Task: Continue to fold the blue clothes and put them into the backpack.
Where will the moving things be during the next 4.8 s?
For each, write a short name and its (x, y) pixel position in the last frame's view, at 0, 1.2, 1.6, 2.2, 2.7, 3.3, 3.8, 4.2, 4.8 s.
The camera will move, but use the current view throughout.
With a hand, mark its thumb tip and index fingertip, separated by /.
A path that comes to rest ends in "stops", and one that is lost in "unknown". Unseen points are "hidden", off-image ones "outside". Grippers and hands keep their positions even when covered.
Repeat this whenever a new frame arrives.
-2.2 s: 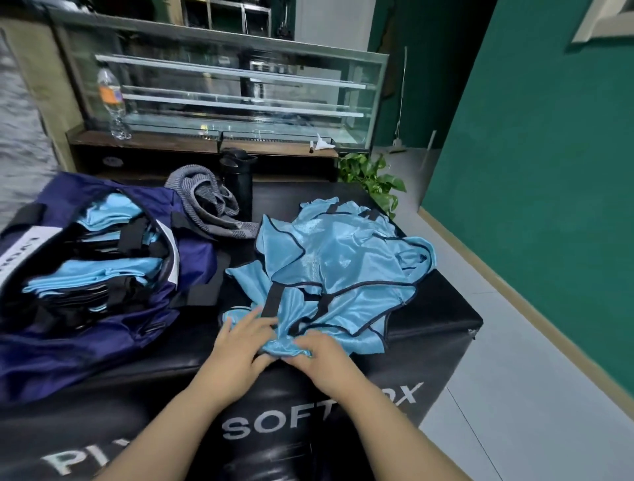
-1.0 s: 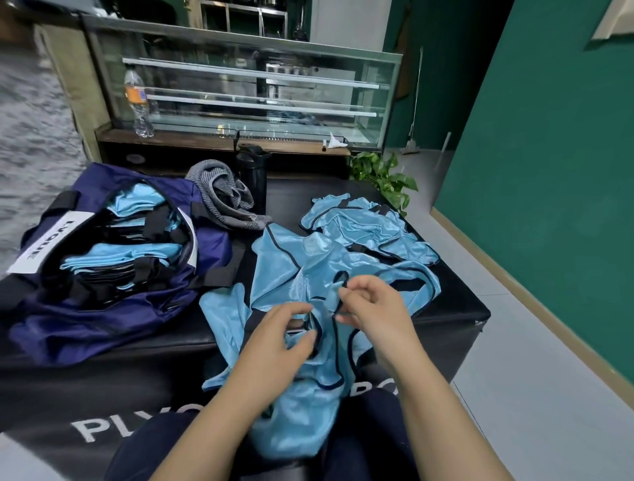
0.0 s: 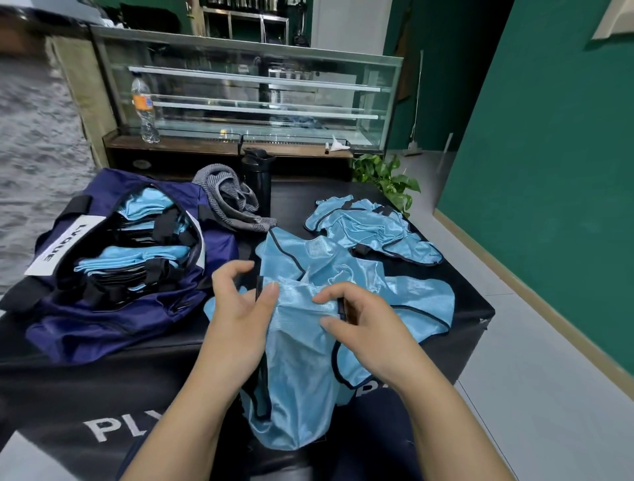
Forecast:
light blue sports vest with black trim: (309, 322) (340, 309) (334, 315) (322, 333) (310, 334) (313, 338) (312, 345) (306, 348) (290, 348)
left hand: (277, 278)/(262, 267) (311, 291)/(315, 308) (321, 295)/(310, 302) (326, 305)/(327, 318) (300, 297)/(306, 273) (309, 300)/(296, 273) (303, 307)/(308, 300) (285, 291)/(278, 310) (281, 283)/(302, 281)
right hand: (317, 318)/(310, 303) (430, 343)/(417, 326) (424, 318)/(421, 305) (348, 290)/(350, 275) (351, 286)/(351, 276) (350, 302)/(351, 277) (364, 296)/(365, 312) (363, 290)/(359, 272) (270, 365)/(283, 339)

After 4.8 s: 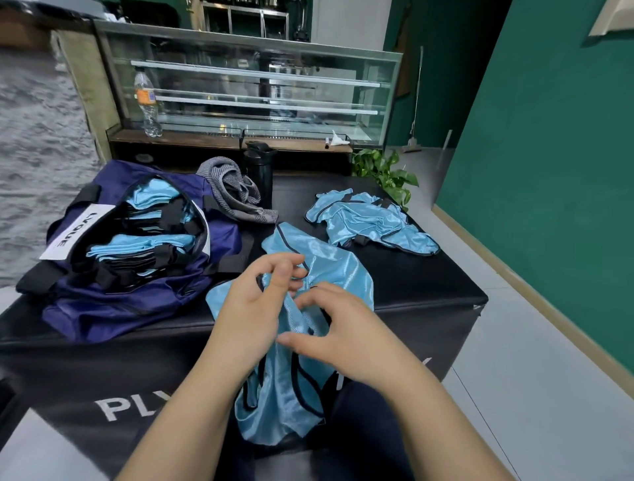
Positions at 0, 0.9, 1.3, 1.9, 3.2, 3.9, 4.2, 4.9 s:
light blue sports vest with black trim: (295, 319) (309, 328) (310, 335) (315, 333) (362, 176) (332, 163) (342, 167) (396, 217)
left hand: (287, 259)/(306, 260) (320, 311)/(336, 304) (333, 303)/(321, 308) (318, 304)/(310, 314) unknown
right hand: (277, 335)/(288, 313) (369, 266)/(352, 248) (335, 289)/(312, 289) (357, 281)/(340, 278) outside unknown

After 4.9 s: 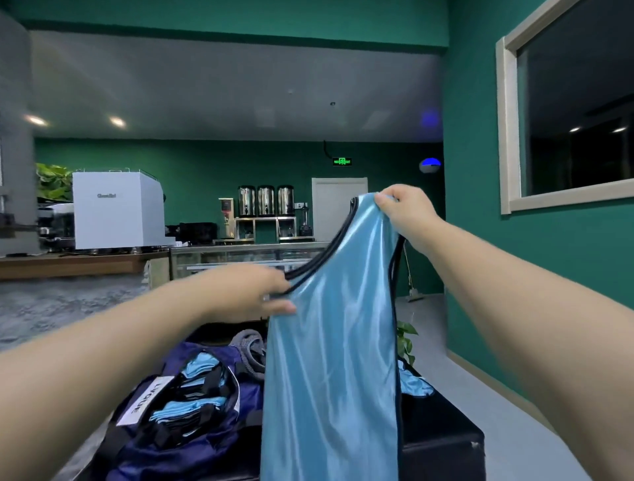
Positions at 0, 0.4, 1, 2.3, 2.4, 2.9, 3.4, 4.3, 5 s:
light blue sports vest with black trim: (335, 357) (326, 345) (333, 370) (319, 415) (317, 418) (317, 432) (316, 439) stops
left hand: (298, 308)/(272, 309) (289, 256)/(276, 268) (289, 308)/(283, 310) (289, 396)/(297, 389) stops
right hand: (375, 192)/(373, 203) (378, 163)/(378, 170) (353, 237)/(355, 244) (331, 340)/(334, 344) (331, 342)/(333, 346) (349, 386)/(348, 389) (347, 386)/(347, 393) (332, 415)/(328, 405) (336, 419)/(333, 421)

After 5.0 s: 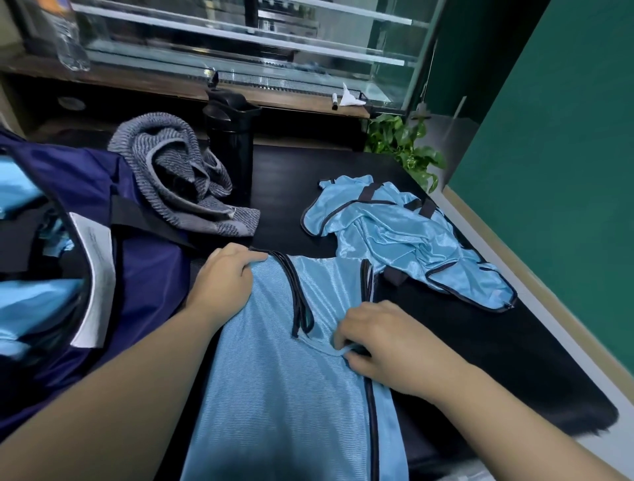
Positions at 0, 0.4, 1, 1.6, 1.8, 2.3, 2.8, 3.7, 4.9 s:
light blue sports vest with black trim: (295, 369) (297, 368) (300, 362) (312, 343) (312, 371) (316, 412) (325, 415) (320, 424) (323, 435)
left hand: (242, 260)/(265, 249) (244, 261)/(267, 257) (265, 262)/(238, 273) (240, 211)/(260, 215) (237, 260)/(255, 237) (282, 393)/(321, 344) (359, 404)/(357, 334) (352, 408)/(361, 341) (354, 408)/(371, 354)
right hand: (345, 353)/(337, 350) (348, 261)/(372, 262) (351, 290)/(378, 290) (378, 225)/(376, 221) (384, 259)/(385, 249) (412, 368)/(397, 327) (433, 378)/(434, 384) (447, 350)/(437, 352) (417, 373)/(418, 358)

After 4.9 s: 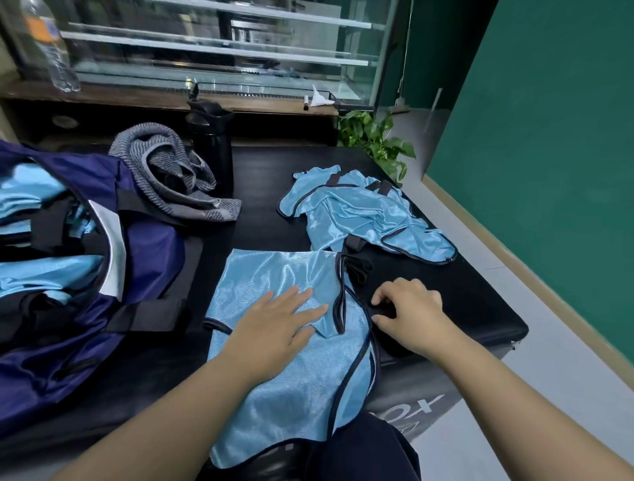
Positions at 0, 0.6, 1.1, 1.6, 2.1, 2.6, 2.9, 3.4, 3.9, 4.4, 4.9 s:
light blue sports vest with black trim: (295, 355) (291, 349) (288, 343) (288, 337) (289, 291) (291, 339) (289, 341) (284, 333) (286, 337) (284, 331) (274, 343)
left hand: (311, 324)/(330, 296) (292, 325)/(324, 301) (270, 253)/(275, 237) (257, 261)/(249, 258) (237, 201)/(233, 205) (233, 373)/(221, 372) (257, 357)/(230, 367) (255, 288)/(254, 278) (246, 361)/(230, 375) (224, 371)/(250, 336) (228, 335)/(244, 329)
right hand: (368, 308)/(369, 298) (364, 321)/(349, 319) (333, 244)/(335, 245) (336, 278)/(341, 261) (346, 227)/(349, 216) (369, 377)/(358, 331) (337, 396)/(332, 349) (344, 364)/(322, 360) (348, 357)/(320, 331) (345, 358)/(321, 343) (325, 321)/(313, 325)

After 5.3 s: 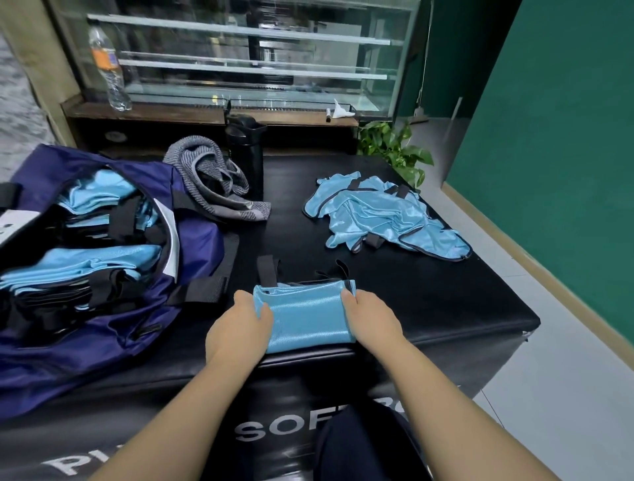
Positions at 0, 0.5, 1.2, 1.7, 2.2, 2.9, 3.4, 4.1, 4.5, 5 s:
light blue sports vest with black trim: (305, 315) (306, 326) (208, 341) (151, 279) (118, 251) (102, 273) (83, 268) stops
light blue sports vest with black trim: (381, 216) (381, 216) (381, 216) (381, 216) (381, 216) (381, 216) (381, 216) (381, 216) (380, 215) (366, 227)
left hand: (260, 301)/(249, 310) (262, 312)/(252, 317) (188, 303)/(156, 267) (54, 275)/(33, 267) (12, 227)/outside (79, 262)/(121, 247) (170, 250)/(180, 224) (255, 292)/(255, 265) stops
right hand: (346, 286)/(352, 314) (346, 308)/(358, 308) (172, 310)/(197, 307) (156, 245)/(181, 246) (130, 239)/(123, 222) (132, 270)/(132, 269) (210, 287)/(185, 261) (382, 237)/(389, 224) (377, 228)/(394, 215) (343, 271)/(343, 264)

